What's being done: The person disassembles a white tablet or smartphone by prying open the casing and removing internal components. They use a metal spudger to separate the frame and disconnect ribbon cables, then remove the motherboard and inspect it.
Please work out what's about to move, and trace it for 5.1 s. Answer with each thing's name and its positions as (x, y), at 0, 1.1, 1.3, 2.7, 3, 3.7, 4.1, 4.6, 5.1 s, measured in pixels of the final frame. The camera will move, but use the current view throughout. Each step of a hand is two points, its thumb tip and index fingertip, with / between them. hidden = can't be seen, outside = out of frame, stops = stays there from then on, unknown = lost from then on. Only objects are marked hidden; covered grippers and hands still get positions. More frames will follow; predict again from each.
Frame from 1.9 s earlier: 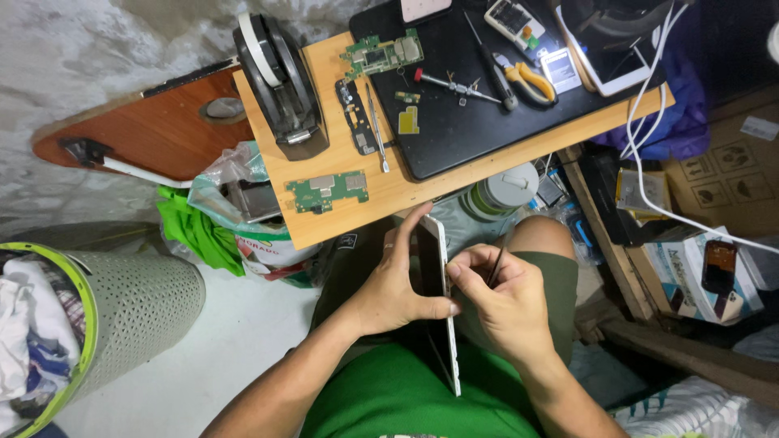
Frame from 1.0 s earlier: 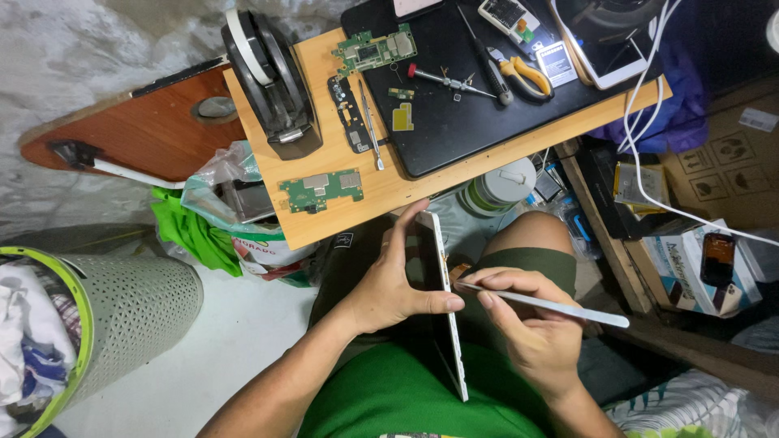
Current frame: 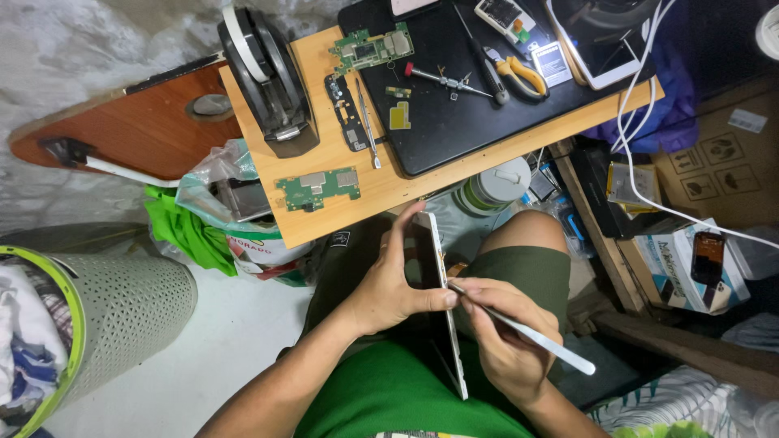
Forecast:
white tablet: (444, 304) (448, 302) (442, 313) (449, 295) (468, 302) stops
metal tweezers: (521, 327) (518, 297) (565, 285) hidden hidden (525, 328) (529, 330) (526, 343) (526, 354)
small yellow bottle: hidden hidden hidden hidden outside (511, 283) (514, 285) (510, 295) (509, 305)
left hand: (452, 303)/(416, 204) (458, 298)/(424, 202) (459, 304)/(430, 209) (463, 297)/(434, 205) (479, 299)/(447, 198) (488, 313)/(462, 200) (490, 317)/(466, 202) (487, 312)/(462, 200) (487, 310)/(463, 198)
right hand: (470, 300)/(470, 292) (474, 292)/(474, 280) (541, 262)/(526, 262) unknown

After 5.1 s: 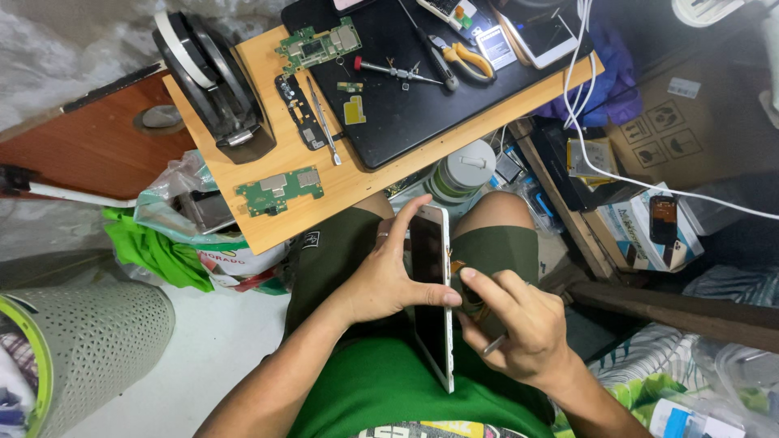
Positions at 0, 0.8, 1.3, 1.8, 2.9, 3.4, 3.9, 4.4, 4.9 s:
metal tweezers: (494, 344) hidden hidden hidden (511, 331) (500, 345) (507, 325) (501, 311) (530, 287)
left hand: (455, 305)/(424, 196) (452, 301)/(418, 195) (450, 299)/(414, 196) (453, 306)/(418, 199) (444, 308)/(407, 201) (442, 305)/(406, 200) (446, 301)/(413, 199) (445, 299)/(412, 198) (450, 313)/(421, 201)

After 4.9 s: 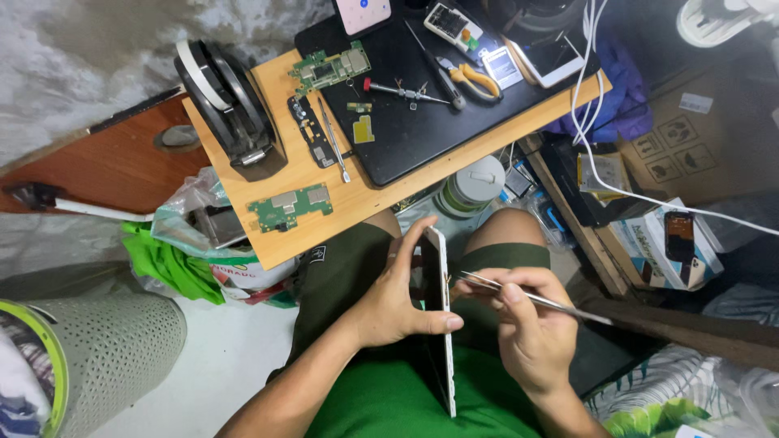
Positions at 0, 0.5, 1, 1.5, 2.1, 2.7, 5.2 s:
metal tweezers: (536, 298) (519, 304) (515, 317) (518, 316) (529, 283) hidden (414, 73)
right hand: (511, 287)/(506, 278) (493, 296)/(488, 284) (483, 303)/(481, 288) (490, 298)/(489, 285) (499, 272)/(493, 272) (482, 175)/(487, 170) (711, 258)/(694, 252)

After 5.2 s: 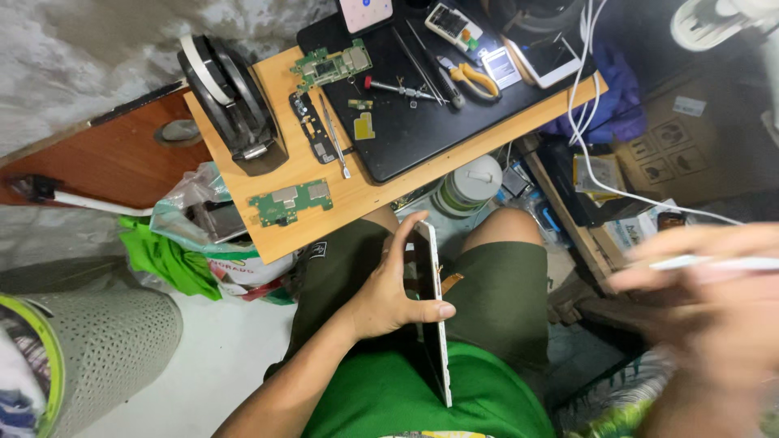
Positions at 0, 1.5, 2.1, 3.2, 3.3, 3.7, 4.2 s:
silver-handled craft knife: (712, 263) (515, 327) (513, 326) (520, 324) (520, 316) (519, 319) (497, 359)
right hand: (710, 258)/(693, 252) (468, 311)/(478, 303) (466, 309)/(476, 300) (473, 301)/(481, 298) (477, 297)/(483, 293) (474, 296)/(481, 293) (456, 305)/(468, 308)

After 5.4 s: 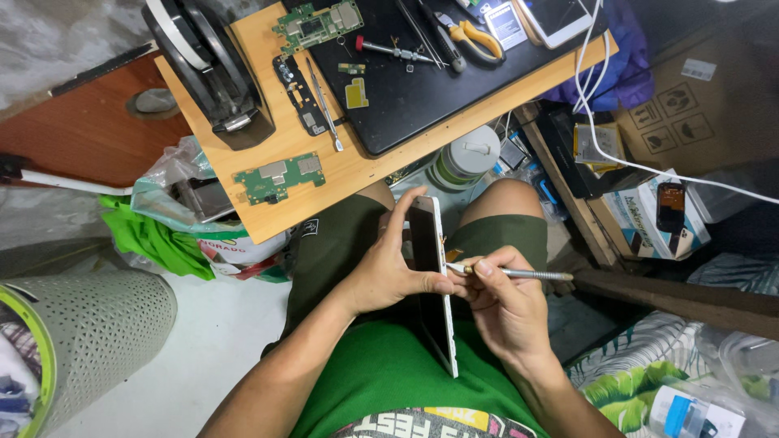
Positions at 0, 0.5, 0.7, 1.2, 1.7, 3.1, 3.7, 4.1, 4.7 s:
silver-handled craft knife: (509, 273) (521, 315) (513, 337) (517, 279) (507, 273) (500, 266) (518, 317) (528, 306) (510, 268)
right hand: (486, 263)/(486, 267) (471, 281)/(481, 283) (467, 287)/(478, 290) (484, 271)/(488, 270) (485, 264)/(482, 267) (484, 259)/(478, 263) (469, 285)/(483, 281) (476, 283)/(487, 282) (486, 265)/(486, 265)

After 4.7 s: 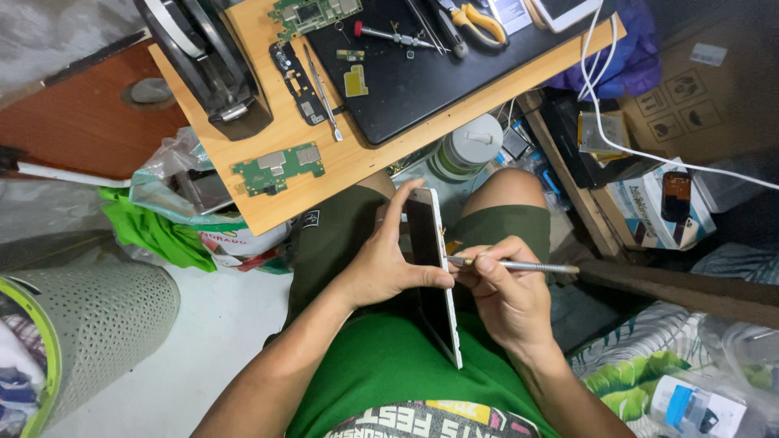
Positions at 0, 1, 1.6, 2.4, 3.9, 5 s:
white tablet: (435, 276) (435, 277) (437, 278) (433, 278) (426, 261) (421, 264)
silver-handled craft knife: (512, 265) (500, 257) (500, 255) (529, 256) (507, 245) (497, 242)
left hand: (451, 289)/(416, 183) (452, 287)/(418, 181) (451, 288)/(420, 182) (449, 287)/(408, 180) (439, 287)/(395, 182) (439, 290)/(398, 186)
right hand: (488, 262)/(488, 262) (492, 252)/(482, 259) (494, 251)/(483, 255) (507, 247)/(498, 253) (450, 268)/(451, 272) (451, 270)/(449, 273)

